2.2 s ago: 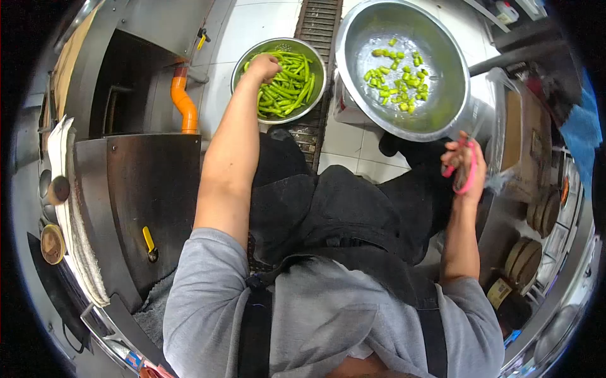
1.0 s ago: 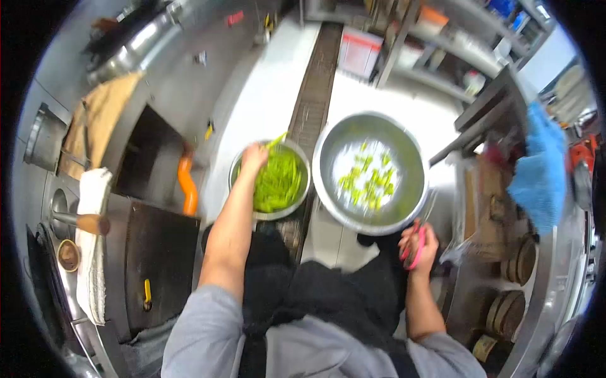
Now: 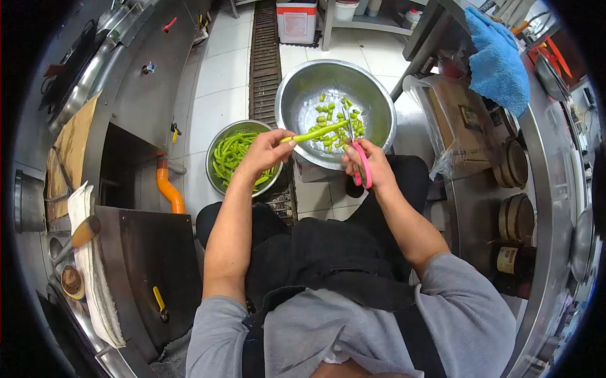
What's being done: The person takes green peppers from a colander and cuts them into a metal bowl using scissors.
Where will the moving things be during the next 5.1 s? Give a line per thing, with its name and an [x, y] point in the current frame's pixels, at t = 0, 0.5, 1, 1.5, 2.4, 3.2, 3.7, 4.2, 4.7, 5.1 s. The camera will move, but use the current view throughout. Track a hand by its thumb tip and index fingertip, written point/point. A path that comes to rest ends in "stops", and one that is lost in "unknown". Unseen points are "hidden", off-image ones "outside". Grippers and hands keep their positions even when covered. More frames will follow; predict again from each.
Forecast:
pink-handled scissors: [356, 148] [358, 167] [356, 167] [352, 164] [352, 165] [346, 172] stops
green pepper: [316, 133] [313, 131] [315, 138] [321, 144] [318, 128] [323, 149] [310, 137] [322, 151] [325, 151] [319, 143]
left hand: [296, 143]/[298, 140] [294, 139]/[295, 138] [300, 144]/[301, 143] [309, 151]/[310, 150] [308, 143]/[307, 141] [318, 155]/[317, 150] [306, 147]/[304, 141] [318, 159]/[320, 148] [323, 159]/[321, 150] [313, 150]/[311, 143]
right hand: [348, 148]/[347, 144] [351, 169]/[350, 169] [350, 167]/[348, 170] [345, 165]/[344, 166] [345, 167]/[343, 166] [339, 175]/[336, 173] [341, 179]/[339, 179] [337, 175]/[335, 173] [335, 175]/[333, 171] [336, 181]/[336, 179]

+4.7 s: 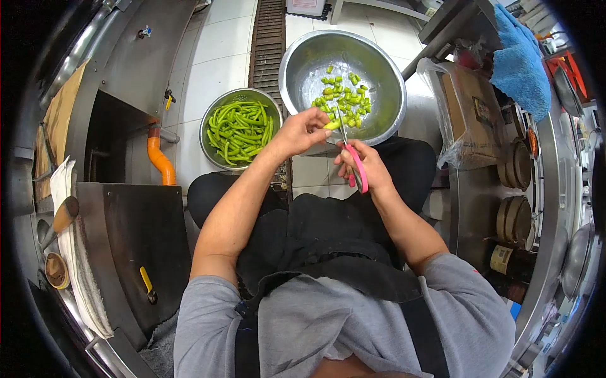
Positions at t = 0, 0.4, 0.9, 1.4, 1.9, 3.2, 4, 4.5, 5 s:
pink-handled scissors: [348, 149] [350, 154] [345, 152] [396, 141] [397, 124] [360, 138] [356, 142] [357, 152] [355, 144]
left hand: [329, 134]/[327, 124] [319, 123]/[316, 115] [325, 131]/[323, 123] [232, 97]/[228, 92] [239, 149]/[235, 148] [317, 114]/[323, 104] [324, 117]/[327, 107] [323, 113]/[324, 103] [335, 125]/[334, 114]
right hand: [341, 152]/[338, 147] [342, 158]/[340, 156] [337, 154]/[335, 154] [394, 135]/[390, 130] [395, 122]/[394, 118] [351, 145]/[349, 134] [348, 145]/[345, 140] [351, 155]/[348, 153] [348, 147]/[345, 146]

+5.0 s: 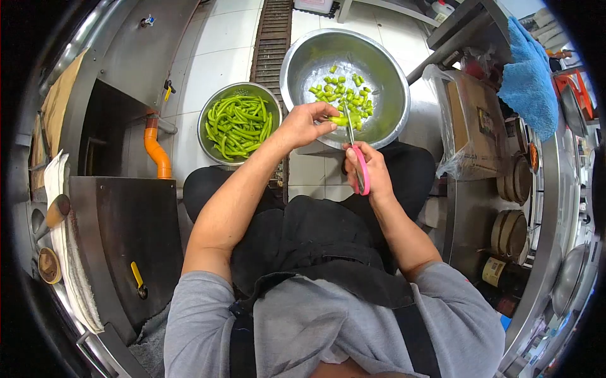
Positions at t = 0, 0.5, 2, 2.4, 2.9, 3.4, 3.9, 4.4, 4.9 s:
pink-handled scissors: [354, 149] [350, 154] [397, 143] [399, 139] [398, 137] [399, 137] [400, 137] [395, 141] [394, 138]
left hand: [335, 128]/[335, 116] [340, 128]/[337, 118] [313, 86]/[312, 78] [347, 85]/[349, 79] [354, 88]/[354, 84] [355, 90]/[353, 87] [355, 87]/[353, 87] [218, 63]/[221, 76] [219, 180]/[213, 179]
right hand: [346, 152]/[344, 150] [343, 158]/[341, 150] [392, 143]/[388, 132] [390, 146]/[391, 129] [391, 147]/[390, 128] [392, 146]/[391, 128] [391, 146]/[391, 128] [389, 144]/[386, 130] [391, 138]/[388, 127]

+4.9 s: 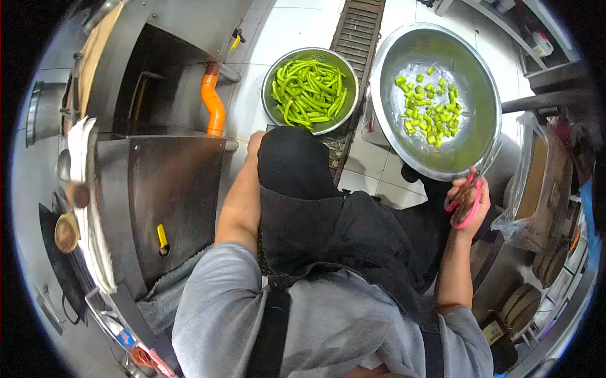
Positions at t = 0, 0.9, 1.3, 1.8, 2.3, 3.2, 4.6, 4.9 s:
pink-handled scissors: [472, 185] [463, 171] [439, 173] [441, 164] [441, 169] [441, 177] [436, 176] [435, 178]
green pepper: hidden [281, 73] [436, 83] [428, 108] [433, 124] [435, 129] [437, 142] [433, 135]
left hand: [274, 146]/[268, 144] [281, 71]/[275, 66] [440, 84]/[433, 57] [430, 107]/[425, 101] [428, 128]/[428, 121] [428, 133]/[425, 120] [432, 146]/[432, 134] [427, 136]/[429, 126]
right hand: [471, 186]/[471, 168] [461, 166]/[459, 152] [423, 181]/[432, 156] [431, 167]/[430, 159] [437, 166]/[432, 156] [436, 176]/[431, 171] [429, 176]/[425, 170] [426, 177]/[424, 175]

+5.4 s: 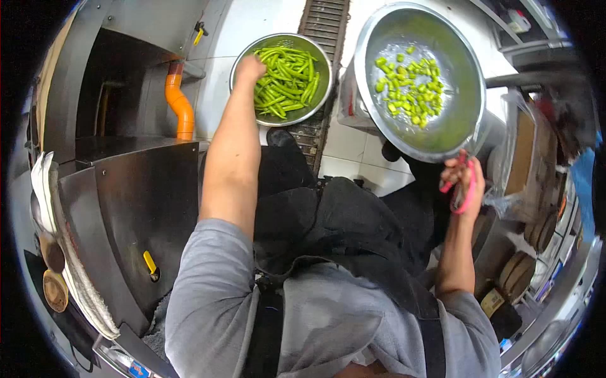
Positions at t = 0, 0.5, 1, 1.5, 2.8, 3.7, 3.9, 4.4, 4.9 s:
pink-handled scissors: [465, 170] [468, 152] [470, 166] [450, 167] [451, 168] [451, 166] [448, 168] stops
green pepper: hidden hidden hidden [395, 95] [446, 123] [440, 120] [445, 115] [437, 120] [449, 136]
left hand: [263, 67]/[257, 64] [279, 99]/[277, 95] [254, 79]/[248, 76] [377, 83]/[367, 60] [444, 117]/[437, 101] [440, 121]/[433, 109] [443, 119]/[436, 106] [437, 126]/[431, 114] [447, 144]/[445, 130]
right hand: [466, 166]/[460, 150] [474, 155]/[461, 141] [474, 167]/[463, 149] [440, 177]/[442, 154] [446, 175]/[441, 162] [446, 173]/[440, 162] [443, 177]/[436, 161] [441, 173]/[436, 160] [439, 172]/[435, 157]

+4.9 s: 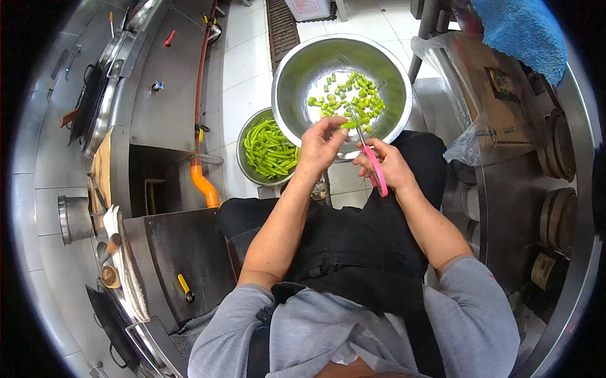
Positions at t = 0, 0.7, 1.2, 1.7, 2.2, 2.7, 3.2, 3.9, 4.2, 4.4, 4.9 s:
pink-handled scissors: [365, 151] [364, 152] [367, 146] [370, 142] [367, 129] [365, 134] [367, 153] stops
green pepper: hidden hidden hidden hidden hidden hidden [246, 161] [326, 143] [315, 131] [321, 125] [321, 129]
left hand: [346, 132]/[344, 122] [344, 127]/[338, 121] [320, 114]/[310, 98] [257, 149]/[254, 147] [263, 151]/[257, 157] [262, 162]/[264, 163] [237, 171]/[241, 172] [294, 158]/[304, 153] [289, 146]/[299, 143] [292, 144]/[301, 137] [296, 138]/[307, 134]
right hand: [358, 158]/[357, 148] [355, 163]/[356, 149] [359, 154]/[361, 146] [364, 145]/[362, 134] [363, 132]/[369, 126] [360, 138]/[362, 128] [358, 158]/[357, 142] [356, 160]/[356, 148] [358, 155]/[357, 148] [352, 159]/[353, 149] [356, 157]/[356, 154]

